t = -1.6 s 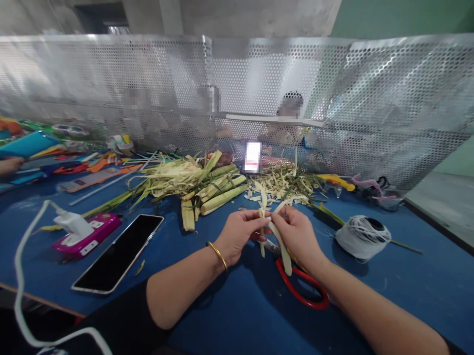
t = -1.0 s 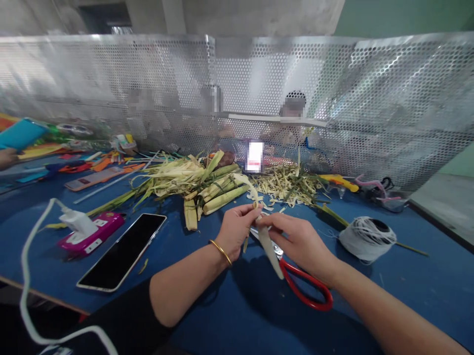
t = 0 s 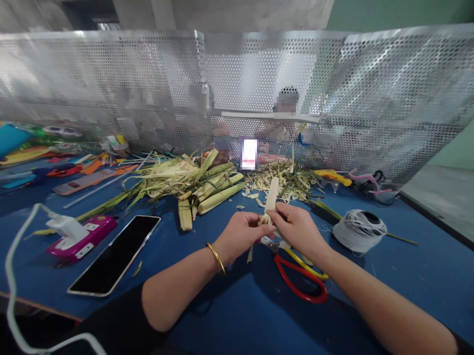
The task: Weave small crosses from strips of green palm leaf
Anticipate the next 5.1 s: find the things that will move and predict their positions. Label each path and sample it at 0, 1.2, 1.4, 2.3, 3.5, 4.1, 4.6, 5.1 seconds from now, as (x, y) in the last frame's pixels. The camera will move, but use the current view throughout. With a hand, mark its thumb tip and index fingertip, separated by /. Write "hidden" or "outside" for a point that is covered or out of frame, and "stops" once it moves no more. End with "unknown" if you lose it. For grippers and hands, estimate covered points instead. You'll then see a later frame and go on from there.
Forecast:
pale palm leaf strip weave: (266, 220) (261, 213) (262, 215) (260, 214) (258, 218) (271, 241) (275, 245) (267, 231)
left hand: (281, 225)/(275, 233) (266, 210)/(262, 219) (268, 212)/(263, 221) (267, 220)/(269, 223) (267, 231)/(269, 224) (283, 255)/(278, 254) (286, 262)/(287, 261) (276, 242)/(281, 244)
right hand: (270, 211)/(281, 224) (283, 216)/(273, 216) (277, 219)/(275, 222) (272, 219)/(281, 233) (263, 219)/(264, 218) (265, 210)/(272, 222) (287, 190)/(285, 200) (282, 193)/(286, 197)

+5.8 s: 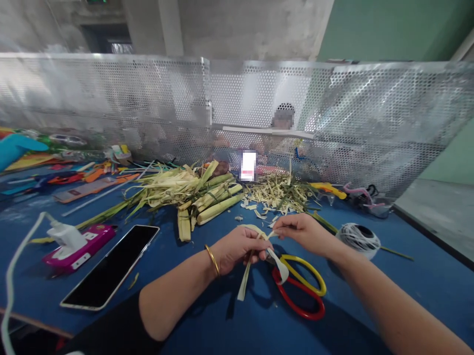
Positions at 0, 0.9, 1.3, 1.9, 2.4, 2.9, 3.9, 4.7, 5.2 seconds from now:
pale palm leaf strip weave: (265, 240) (251, 216) (249, 216) (251, 217) (252, 223) (263, 230) (270, 251) (260, 234) (255, 220)
left hand: (275, 246)/(269, 253) (262, 222)/(265, 222) (259, 218)/(261, 222) (267, 223)/(261, 229) (263, 218)/(260, 229) (274, 231)/(270, 245) (286, 254)/(281, 274) (268, 228)/(271, 241) (267, 221)/(267, 222)
right hand: (274, 230)/(274, 239) (258, 247)/(252, 254) (253, 273)/(248, 274) (258, 229)/(257, 232) (270, 230)/(276, 242) (264, 221)/(271, 231) (261, 222)/(261, 232) (276, 217)/(272, 221) (248, 239)/(254, 256)

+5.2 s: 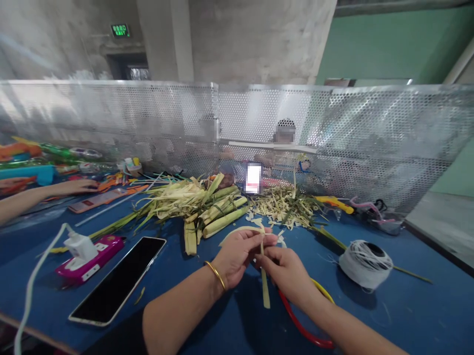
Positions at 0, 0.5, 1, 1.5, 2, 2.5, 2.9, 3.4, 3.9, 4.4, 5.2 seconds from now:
pale palm leaf strip weave: (262, 235) (259, 234) (262, 234) (259, 237) (262, 240) (266, 243) (267, 247) (262, 236) (262, 235) (260, 231) (258, 236)
left hand: (274, 237)/(274, 237) (262, 231)/(268, 232) (265, 233)/(267, 234) (266, 232)/(263, 239) (269, 235)/(270, 242) (279, 245)/(271, 251) (279, 249)/(274, 256) (265, 233)/(265, 239) (271, 240)/(270, 242) (264, 233)/(266, 234) (266, 234)/(264, 241)
right hand: (256, 254)/(261, 272) (261, 255)/(268, 276) (265, 246)/(273, 262) (263, 250)/(273, 268) (266, 244)/(263, 249) (273, 238)/(268, 248) (271, 235)/(276, 249) (260, 249)/(268, 273) (257, 268)/(250, 261) (265, 247)/(266, 238) (268, 268)/(268, 280)

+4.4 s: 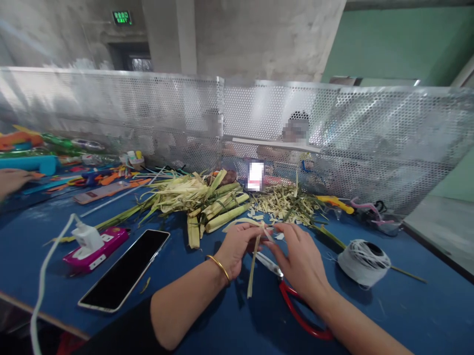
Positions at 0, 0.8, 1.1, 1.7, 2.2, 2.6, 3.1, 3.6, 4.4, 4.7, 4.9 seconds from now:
pale palm leaf strip weave: (263, 228) (261, 232) (270, 243) (270, 249) (272, 252) (270, 253) (268, 255) (270, 253) (270, 248) (260, 246) (262, 246)
left hand: (268, 230)/(269, 230) (269, 230)/(267, 237) (280, 245)/(276, 254) (281, 249)/(276, 260) (283, 257)/(277, 268) (283, 255)/(277, 265) (281, 255)/(278, 262) (280, 257)/(277, 264) (272, 246)/(275, 256) (273, 235)/(274, 247) (271, 236)/(275, 248)
right hand: (268, 243)/(269, 234) (271, 263)/(270, 274) (286, 247)/(278, 231) (294, 245)/(285, 249) (297, 246)/(285, 247) (295, 246)/(284, 245) (292, 246)/(284, 246) (290, 245)/(280, 245) (285, 246)/(284, 252) (267, 264)/(262, 267) (272, 264)/(266, 270)

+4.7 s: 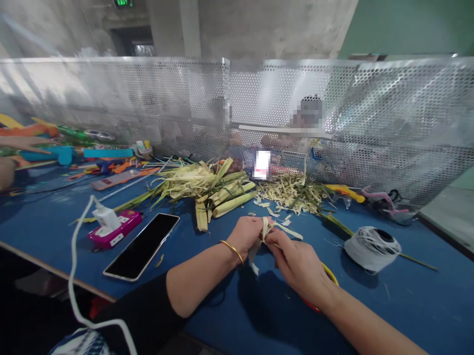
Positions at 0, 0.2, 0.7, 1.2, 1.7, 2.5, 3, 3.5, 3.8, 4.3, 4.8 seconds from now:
pale palm leaf strip weave: (265, 229) (267, 229) (265, 224) (265, 222) (267, 222) (270, 222) (280, 228) (281, 221) (275, 224) (285, 229) (285, 230)
left hand: (278, 219)/(279, 231) (276, 220)/(280, 231) (270, 211)/(276, 219) (267, 214)/(274, 217) (267, 214)/(275, 218) (271, 218)/(276, 221) (278, 224)/(287, 229) (284, 223)/(281, 226) (284, 222)/(276, 230) (291, 234)/(284, 242) (290, 238)/(289, 238)
right hand: (272, 245)/(267, 248) (276, 246)/(270, 251) (276, 243)/(277, 254) (276, 242)/(277, 251) (274, 232)/(275, 241) (264, 254)/(255, 252) (286, 220)/(282, 228) (281, 223)/(285, 235) (279, 237)/(271, 231) (293, 228)/(289, 231) (282, 226)/(286, 237)

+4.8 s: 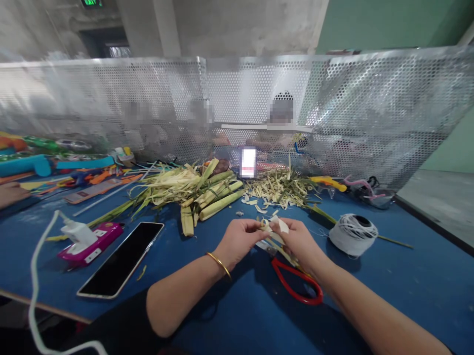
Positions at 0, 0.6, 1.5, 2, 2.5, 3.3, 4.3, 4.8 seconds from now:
pale palm leaf strip weave: (268, 227) (259, 219) (260, 220) (262, 222) (271, 237) (276, 240) (262, 221) (258, 219)
left hand: (273, 234)/(273, 235) (260, 221)/(251, 220) (261, 220)/(256, 222) (263, 225)/(260, 224) (277, 241)/(276, 247) (286, 249)/(283, 258) (271, 226)/(268, 231) (269, 229)/(270, 227)
right hand: (266, 223)/(271, 233) (272, 223)/(265, 217) (272, 229)/(280, 237) (276, 231)/(282, 238) (267, 224)/(271, 236) (284, 208)/(283, 213) (256, 252)/(248, 246) (254, 258)/(253, 257)

